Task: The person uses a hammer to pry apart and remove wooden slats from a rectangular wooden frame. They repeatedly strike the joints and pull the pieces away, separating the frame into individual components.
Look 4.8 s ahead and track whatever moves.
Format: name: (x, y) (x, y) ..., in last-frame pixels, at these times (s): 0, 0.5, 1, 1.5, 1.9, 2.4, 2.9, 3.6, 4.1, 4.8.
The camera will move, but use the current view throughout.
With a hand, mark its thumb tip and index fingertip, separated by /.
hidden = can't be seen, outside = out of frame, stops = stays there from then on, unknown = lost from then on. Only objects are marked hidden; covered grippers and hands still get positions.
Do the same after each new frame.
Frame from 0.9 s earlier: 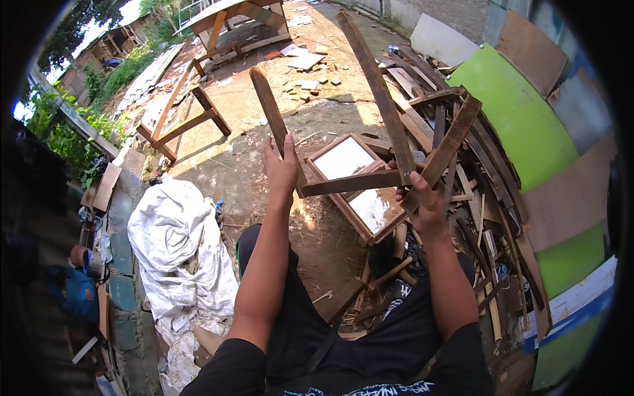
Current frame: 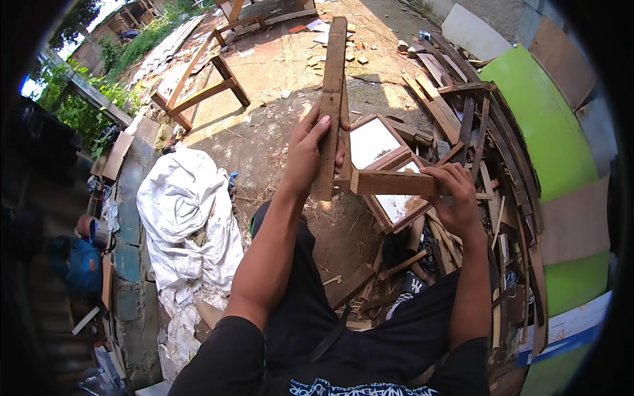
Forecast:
partly dismantled wooden frame: (344, 158) (342, 170) (350, 173) (350, 173) (345, 171) (350, 173) (354, 176) (356, 177) (356, 177) (376, 149)
left hand: (326, 114)/(341, 108) (331, 126)/(325, 101) (340, 128)/(332, 103) (337, 128)/(331, 104) (331, 126)/(321, 100) (340, 131)/(329, 105) (349, 137)/(341, 111) (353, 139)/(345, 112) (359, 146)/(349, 120) (423, 111)/(411, 81)
right hand: (430, 198)/(426, 170) (423, 203)/(415, 179) (427, 203)/(418, 178) (417, 212)/(416, 188) (418, 219)/(413, 207) (421, 221)/(412, 211) (419, 223)/(415, 216) (421, 222)/(415, 217) (408, 219)/(406, 215) (376, 191)/(379, 174)

